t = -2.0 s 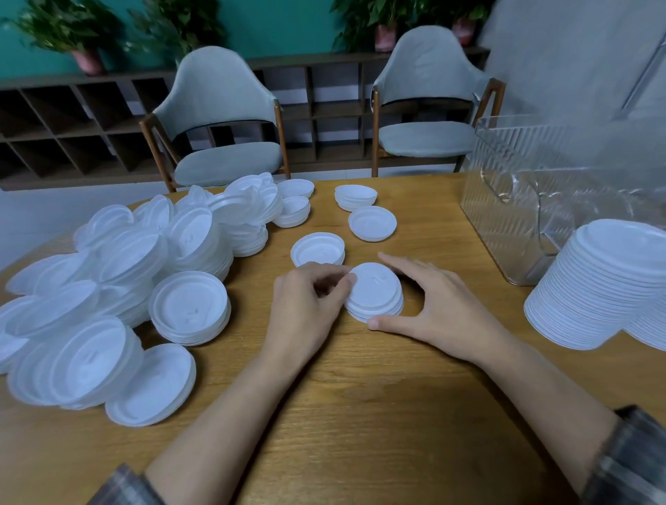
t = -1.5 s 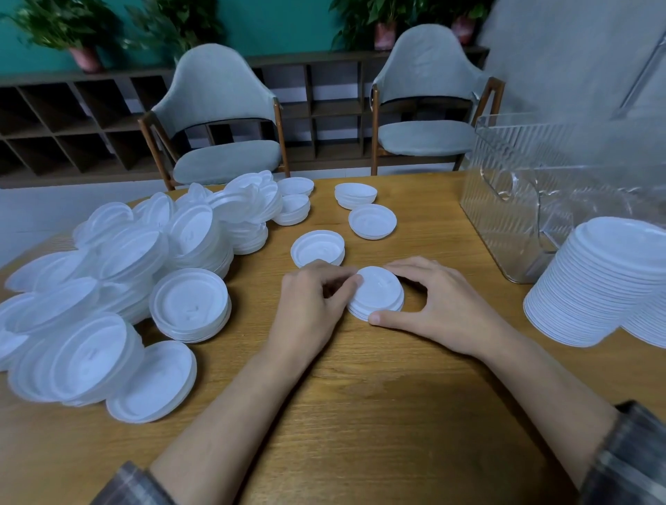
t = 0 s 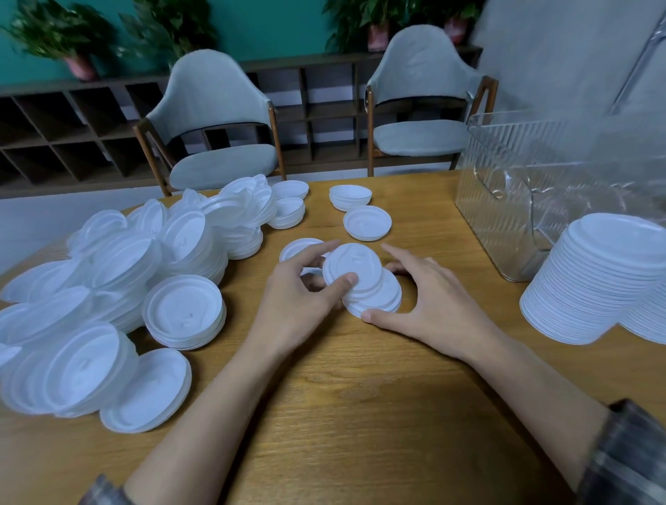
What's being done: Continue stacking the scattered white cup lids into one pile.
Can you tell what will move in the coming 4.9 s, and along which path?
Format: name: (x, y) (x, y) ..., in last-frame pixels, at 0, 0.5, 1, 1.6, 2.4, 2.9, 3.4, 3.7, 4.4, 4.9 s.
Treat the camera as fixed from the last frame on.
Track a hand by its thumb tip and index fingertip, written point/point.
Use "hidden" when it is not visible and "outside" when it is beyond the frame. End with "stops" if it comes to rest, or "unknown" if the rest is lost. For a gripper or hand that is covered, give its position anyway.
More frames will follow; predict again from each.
white cup lid: (352, 269) (369, 282) (368, 283) (367, 284) (371, 284) hidden hidden hidden hidden hidden
white cup lid: (302, 253) (302, 253) (302, 253) (302, 253) (338, 243) (357, 274) (369, 277) (371, 278) (372, 282) (380, 277)
left hand: (351, 273)/(341, 240) (347, 281)/(354, 263) (380, 299)/(351, 249) (375, 292)/(358, 257) (316, 247)/(317, 239) (340, 288)/(350, 259) (371, 295)/(356, 274) (376, 296)/(358, 273) (370, 299)/(359, 277) (373, 295)/(361, 269)
right hand: (364, 316)/(383, 240) (364, 322)/(376, 244) (364, 317)/(377, 254) (363, 316)/(376, 252) (364, 315)/(377, 256) (365, 311)/(372, 253) (363, 311)/(379, 244) (365, 316)/(383, 242) (369, 314)/(381, 248) (372, 310)/(383, 250)

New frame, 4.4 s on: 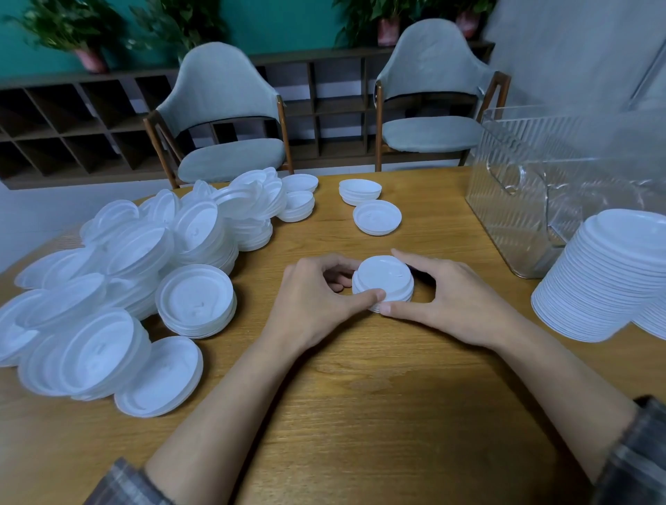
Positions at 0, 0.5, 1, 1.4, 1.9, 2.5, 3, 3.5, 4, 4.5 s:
stack of white cup lids: (383, 285) (391, 281) (416, 259) (414, 257) (409, 261) (408, 259) (408, 260) (407, 255) (407, 255) (398, 274)
white cup lid: (383, 276) (391, 271) (415, 251) (413, 249) (414, 253) hidden hidden hidden hidden hidden
white cup lid: (377, 217) (377, 217) (382, 217) (369, 213) (385, 236) (408, 246) (407, 250) (407, 248) (408, 248) (398, 267)
white cup lid: (360, 187) (360, 187) (360, 187) (360, 187) (360, 187) (360, 187) (360, 187) (373, 193) (370, 201) (348, 228)
left hand: (380, 293)/(369, 271) (383, 288)/(371, 263) (362, 240)/(367, 218) (370, 223)/(361, 225) (359, 229)/(368, 227) (388, 236)/(391, 234) (386, 234)/(390, 253) (356, 212)/(364, 186) (362, 218)/(368, 210) (348, 238)/(347, 225)
right hand: (379, 308)/(391, 242) (381, 303)/(393, 244) (405, 280)/(420, 236) (402, 277)/(416, 236) (392, 281)/(414, 222) (392, 273)/(420, 219) (393, 273)/(422, 220) (395, 268)/(416, 226) (393, 269)/(413, 228) (385, 295)/(402, 252)

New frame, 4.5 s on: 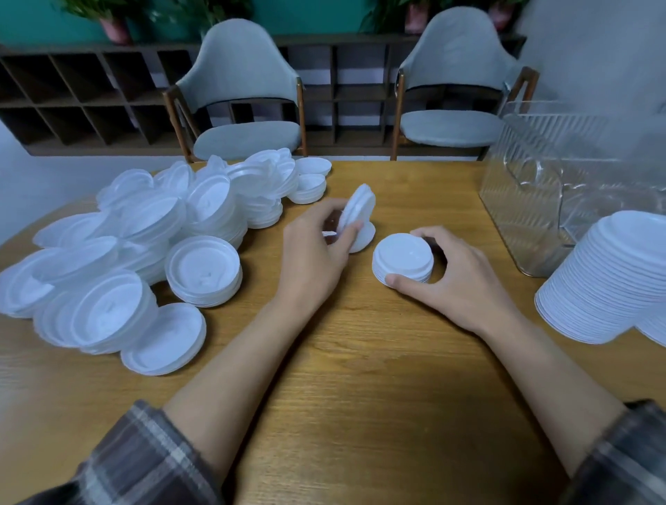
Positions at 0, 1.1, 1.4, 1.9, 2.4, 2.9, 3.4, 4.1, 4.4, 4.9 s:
stack of white cup lids: (403, 261) (401, 262) (401, 263) (400, 259) (402, 260) (398, 267) (392, 262) (390, 264) (390, 264) (369, 291)
white cup lid: (356, 211) (399, 250) (401, 250) (401, 251) (408, 252) hidden hidden hidden hidden hidden
white cup lid: (359, 237) (359, 237) (359, 237) (353, 227) (377, 233) (392, 247) (395, 250) (389, 254) (389, 254) (350, 303)
left hand: (355, 222)/(355, 209) (389, 246)/(384, 233) (381, 241)/(377, 235) (350, 238)/(342, 231) (346, 216)/(370, 208) (404, 248)/(386, 231) (380, 273)/(389, 209) (402, 272)/(388, 213) (400, 275)/(388, 222) (350, 273)/(349, 252)
right hand: (387, 281)/(409, 240) (385, 284)/(411, 218) (385, 279)/(407, 219) (386, 283)/(404, 234) (384, 282)/(404, 224) (378, 285)/(391, 234) (379, 287)/(399, 218) (379, 291)/(402, 219) (378, 293)/(395, 222) (352, 322)/(371, 251)

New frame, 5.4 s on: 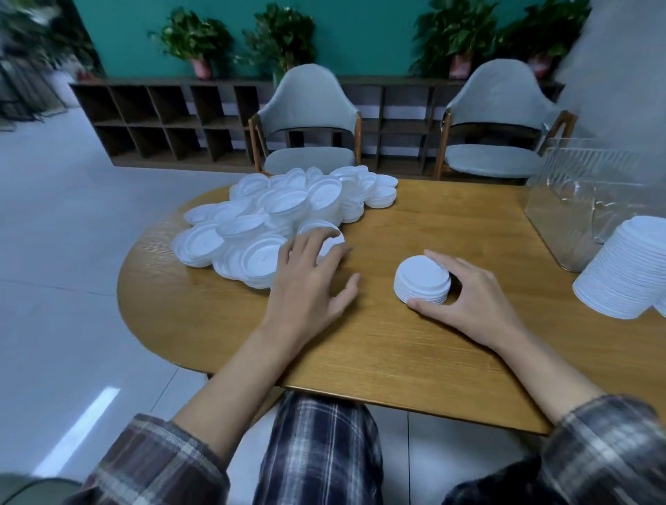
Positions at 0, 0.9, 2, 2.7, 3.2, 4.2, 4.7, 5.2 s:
stack of white cup lids: (421, 282) (421, 285) (455, 280) (450, 267) stops
white cup lid: (423, 274) (422, 277) (457, 271) (452, 258) hidden hidden hidden hidden
white cup lid: hidden (302, 273) (411, 226) (406, 214) (439, 238) (452, 253) stops
white cup lid: (305, 284) (322, 285) (449, 214) stops
short stack of white cup lids: (324, 236) (330, 243) (387, 202) stops
left hand: (353, 275)/(344, 250) (344, 305)/(320, 244) (424, 233)/(420, 205) (411, 231)/(408, 220) (427, 231)/(439, 215) (462, 265)/(449, 237) (461, 264)/(461, 231) (456, 270)/(452, 241)
right hand: (410, 305)/(423, 251) (410, 309)/(420, 254) (445, 303)/(456, 250) (439, 289)/(451, 243) (440, 281)/(462, 223) (441, 282)/(457, 229) (440, 285)/(455, 233) (439, 285)/(453, 234)

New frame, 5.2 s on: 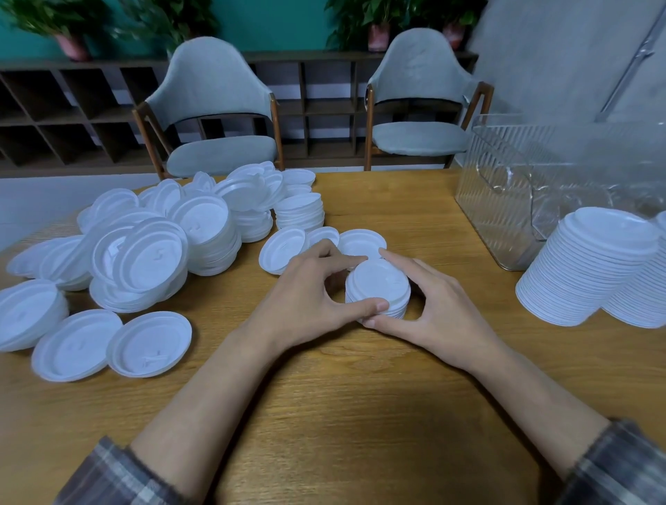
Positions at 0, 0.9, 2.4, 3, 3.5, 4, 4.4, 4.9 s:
white cup lid: (323, 237) (323, 237) (320, 246) (365, 260) (378, 276) (379, 282) stops
white cup lid: (362, 244) (362, 244) (362, 244) (362, 244) (362, 244) (362, 244) (350, 250) (327, 251)
left hand: (385, 303)/(377, 261) (387, 307)/(374, 258) (323, 269)/(330, 239) (339, 251)/(349, 235) (355, 265)/(359, 260) (362, 266)/(362, 259) (335, 276)/(340, 258) (348, 275)/(320, 276)
right hand: (367, 323)/(379, 250) (366, 326)/(384, 240) (368, 319)/(387, 246) (367, 315)/(379, 250) (369, 321)/(385, 240) (368, 322)/(387, 244) (373, 321)/(392, 244) (373, 321)/(393, 243)

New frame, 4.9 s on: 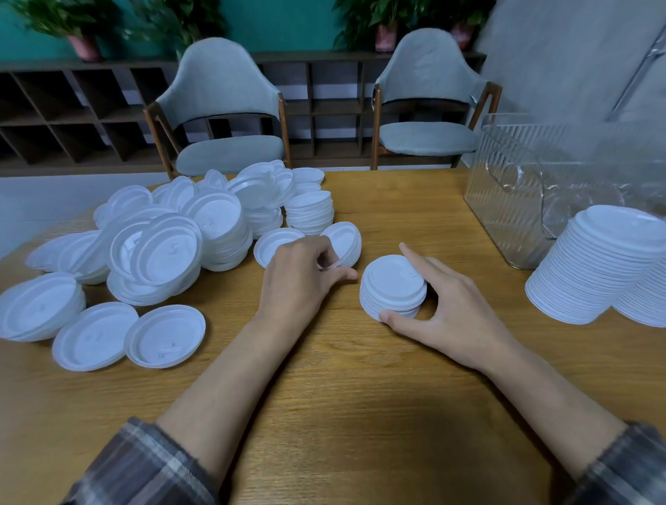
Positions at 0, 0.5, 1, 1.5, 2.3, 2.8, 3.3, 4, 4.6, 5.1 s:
white cup lid: (340, 246) (356, 224) (381, 262) (392, 269) (397, 271) (399, 270) (401, 274) hidden hidden hidden
white cup lid: hidden (352, 252) (352, 252) (352, 252) (352, 252) (347, 247) (370, 243) (386, 266) (388, 274) (389, 272)
left hand: (358, 271)/(330, 272) (342, 231)/(339, 208) (383, 266)/(364, 248) (398, 280)/(379, 250) (400, 287)/(382, 250) (339, 268)/(346, 252) (334, 243)/(347, 208) (385, 290)/(387, 234) (400, 296)/(384, 231) (395, 279)/(381, 239)
right hand: (383, 317)/(403, 240) (381, 307)/(402, 234) (382, 303)/(398, 237) (383, 305)/(400, 235) (382, 308)/(405, 235) (383, 306)/(406, 235) (381, 303)/(404, 230) (375, 313)/(390, 235) (377, 317)/(392, 234) (378, 312)/(398, 238)

